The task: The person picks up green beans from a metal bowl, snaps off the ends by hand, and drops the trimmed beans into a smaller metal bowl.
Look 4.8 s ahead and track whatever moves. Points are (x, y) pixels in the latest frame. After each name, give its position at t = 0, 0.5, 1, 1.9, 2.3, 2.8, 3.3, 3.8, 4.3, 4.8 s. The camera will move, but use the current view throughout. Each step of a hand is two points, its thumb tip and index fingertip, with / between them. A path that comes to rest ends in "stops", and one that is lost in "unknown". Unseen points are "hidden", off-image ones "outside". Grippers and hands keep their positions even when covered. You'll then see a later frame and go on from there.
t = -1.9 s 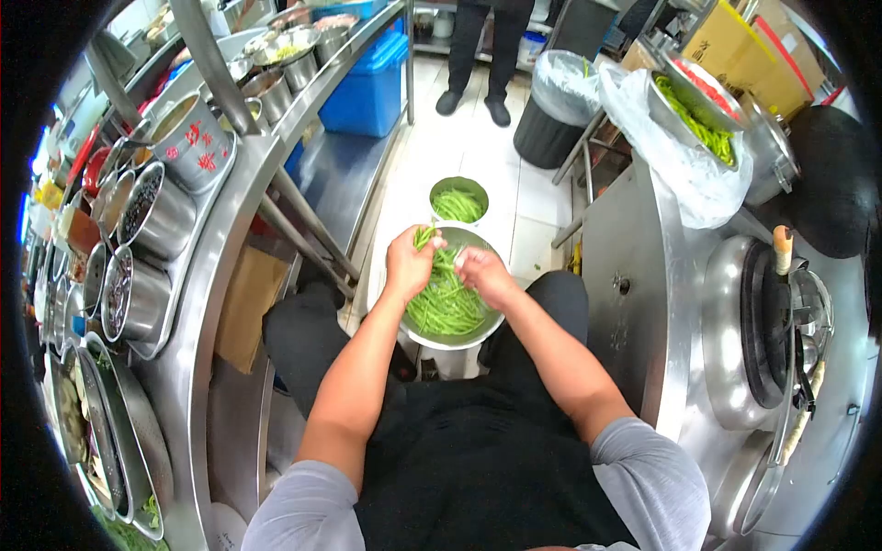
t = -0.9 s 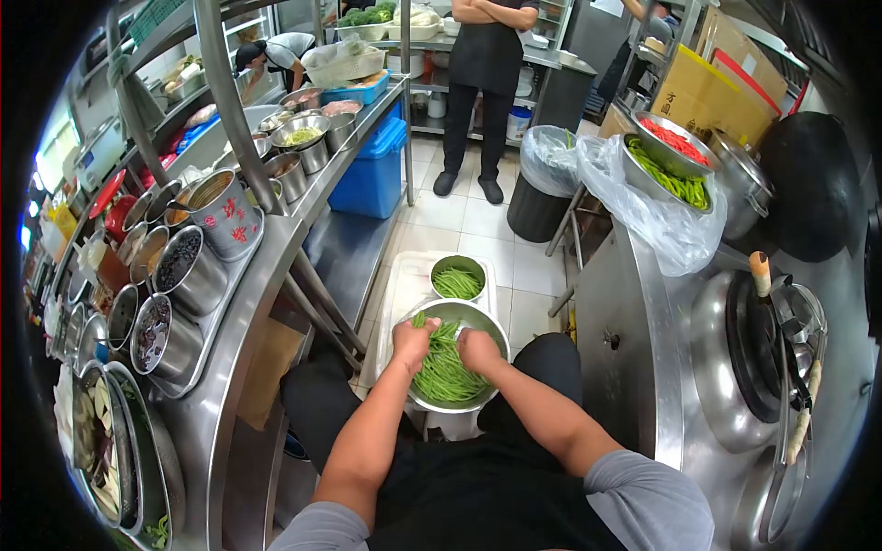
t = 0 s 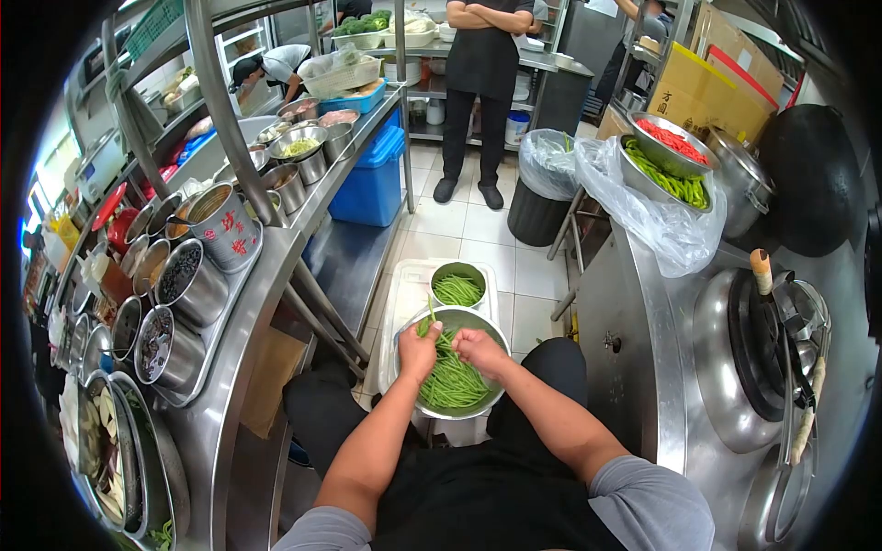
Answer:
bunch of green beans: (425, 329) (421, 335) (431, 324) (441, 338) (429, 324) (422, 325) (436, 335) (427, 326) (419, 327) (413, 317)
left hand: (441, 325)/(438, 328) (433, 329)/(433, 331) (438, 325)/(436, 324) (444, 357)/(437, 352) (432, 332)/(434, 328) (435, 329)/(435, 328) (447, 340)/(444, 343) (441, 326)/(443, 317) (436, 318)/(432, 318) (425, 309)/(427, 306)
right hand: (451, 342)/(454, 347) (450, 351)/(452, 352) (474, 362)/(473, 358) (471, 352)/(471, 352) (470, 372)/(470, 361) (472, 364)/(474, 359) (475, 327)/(478, 330) (461, 337)/(456, 346) (456, 339)/(452, 348) (470, 330)/(462, 331)

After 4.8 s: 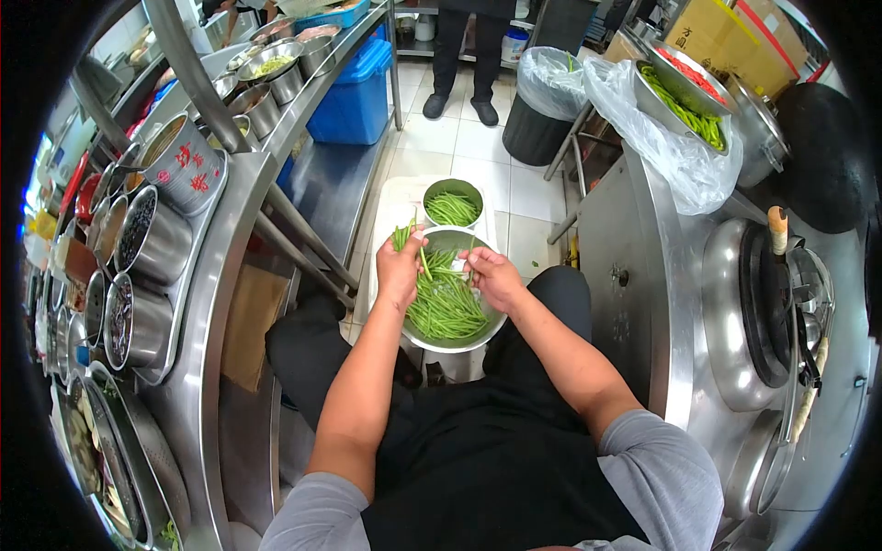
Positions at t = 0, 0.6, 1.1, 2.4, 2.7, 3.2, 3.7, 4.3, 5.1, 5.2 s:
bunch of green beans: (405, 241) (437, 258) (441, 255) (441, 261) (435, 258) (443, 264) (409, 242) (405, 243) (413, 238) (414, 239)
left hand: (418, 232)/(421, 229) (455, 253)/(456, 258) (453, 256)/(454, 256) (446, 269)/(442, 264) (438, 266)/(434, 262) (448, 273)/(443, 270) (422, 238)/(425, 235) (416, 234)/(419, 231) (425, 232)/(423, 231) (430, 234)/(427, 233)
right hand: (469, 254)/(460, 256) (460, 255)/(463, 264) (469, 250)/(468, 243) (468, 263)/(469, 263) (490, 262)/(488, 256) (466, 260)/(467, 264) (455, 271)/(450, 270) (442, 283)/(441, 284) (459, 255)/(456, 256) (464, 257)/(461, 256)

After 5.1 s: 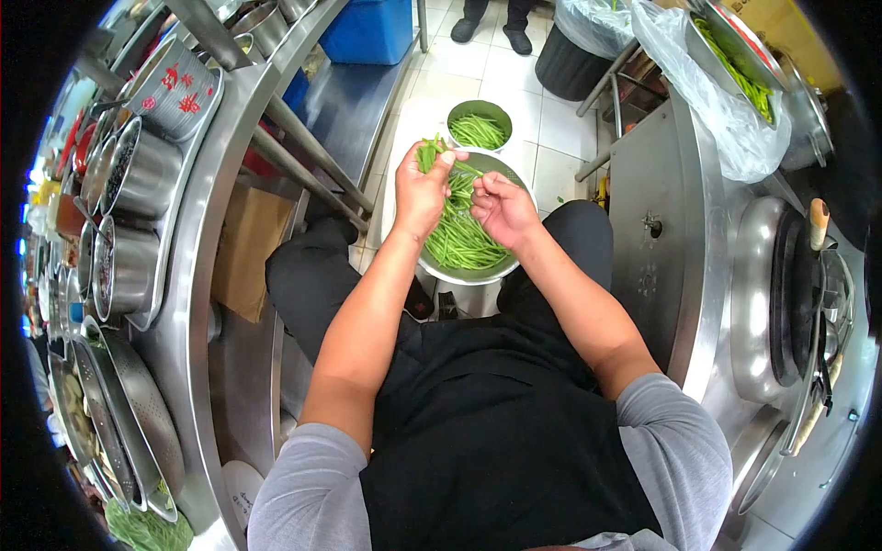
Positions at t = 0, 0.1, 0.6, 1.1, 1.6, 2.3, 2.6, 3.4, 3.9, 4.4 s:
bunch of green beans: (433, 156) (435, 156) (378, 161) (383, 160) (464, 184) (456, 180) (466, 187) (468, 193) (472, 198) (460, 192)
left hand: (448, 150)/(446, 149) (453, 151)/(450, 150) (366, 131)/(377, 136) (395, 138)/(396, 141) (486, 188)/(485, 184) (475, 181)/(471, 174) (486, 199)/(483, 192) (482, 207)/(477, 201) (479, 212)/(473, 199) (462, 201)/(462, 189)
right hand: (484, 178)/(480, 179) (489, 181)/(486, 180) (455, 209)/(464, 198) (465, 193)/(467, 191) (491, 206)/(494, 206) (490, 199)/(488, 192) (501, 193)/(499, 187) (496, 204)/(494, 196) (511, 200)/(513, 198) (497, 211)/(495, 211)

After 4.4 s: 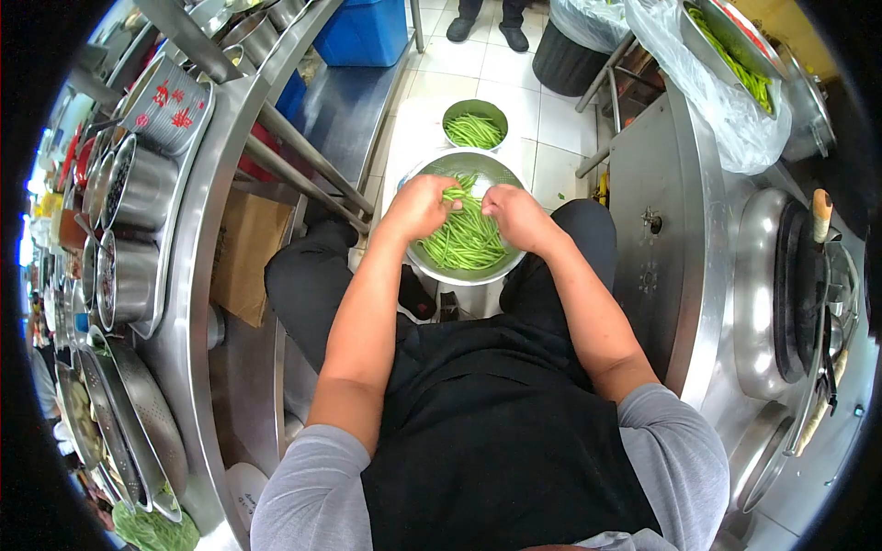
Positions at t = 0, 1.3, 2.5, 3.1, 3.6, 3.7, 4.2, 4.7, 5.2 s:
bunch of green beans: (453, 193) (439, 177) (408, 174) (457, 192) (455, 191) (453, 189) (465, 197) stops
left hand: (456, 203)/(455, 191) (454, 173)/(455, 171) (423, 162)/(423, 167) (476, 193)/(475, 187) (475, 195)/(474, 193) (473, 191)/(473, 190) (480, 204)/(474, 197) stops
right hand: (491, 211)/(490, 212) (468, 220)/(469, 227) (483, 205)/(482, 201) (480, 210)/(477, 213) (475, 203)/(465, 210) (476, 201)/(466, 209) (486, 195)/(486, 189) (485, 197)/(484, 192) (483, 205)/(482, 200)

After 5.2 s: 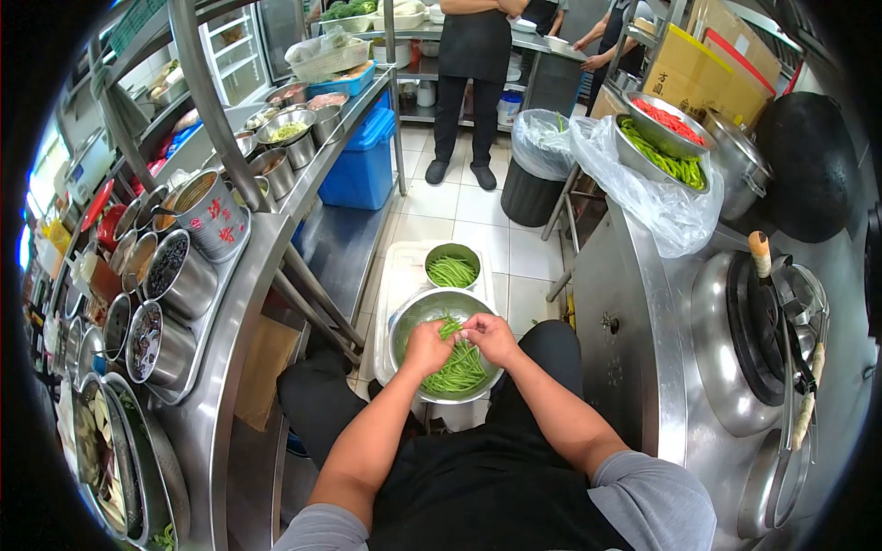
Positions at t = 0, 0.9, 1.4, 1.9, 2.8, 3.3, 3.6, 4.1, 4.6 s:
bunch of green beans: (449, 328) (439, 321) (416, 301) (410, 306) (417, 305) (382, 304) (386, 303) (438, 309) (427, 310)
left hand: (460, 335)/(453, 329) (437, 328)/(435, 320) (429, 301)/(429, 297) (424, 301)/(424, 297) (427, 300)/(430, 298) (380, 280)/(388, 288) (394, 286)/(398, 286) (448, 313)/(441, 309) (432, 317)/(431, 311)
right hand: (462, 333)/(461, 329) (469, 324)/(466, 323) (467, 335)/(463, 328) (445, 333)/(443, 335) (450, 325)/(449, 328) (463, 320)/(464, 312) (449, 326)/(453, 319) (454, 308)/(458, 306) (465, 323)/(461, 323)

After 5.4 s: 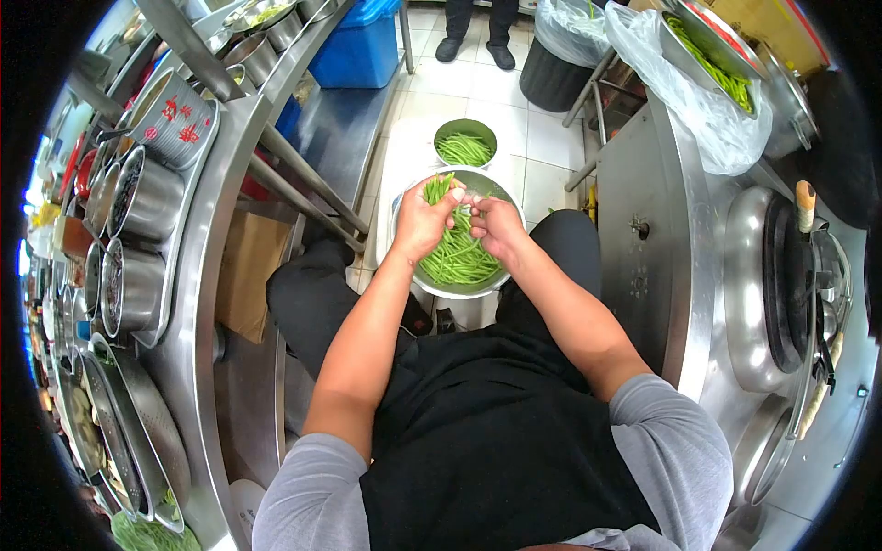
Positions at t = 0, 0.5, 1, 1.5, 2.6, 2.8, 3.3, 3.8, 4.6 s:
bunch of green beans: (438, 190) (429, 192) (448, 203) (442, 197) (426, 189) (384, 175) (395, 184) (417, 193) (428, 184)
left hand: (462, 192)/(459, 189) (452, 189)/(450, 192) (468, 209)/(465, 205) (448, 205)/(441, 199) (443, 188)/(435, 183) (403, 167)/(399, 165) (414, 175)/(413, 174) (431, 196)/(423, 192) (451, 183)/(452, 186)
right hand: (475, 197)/(475, 200) (474, 194)/(464, 194) (470, 197)/(466, 192) (486, 203)/(489, 203) (457, 225)/(459, 222) (477, 268)/(471, 264) (474, 214)/(477, 208) (471, 209)/(473, 206) (485, 214)/(484, 198)

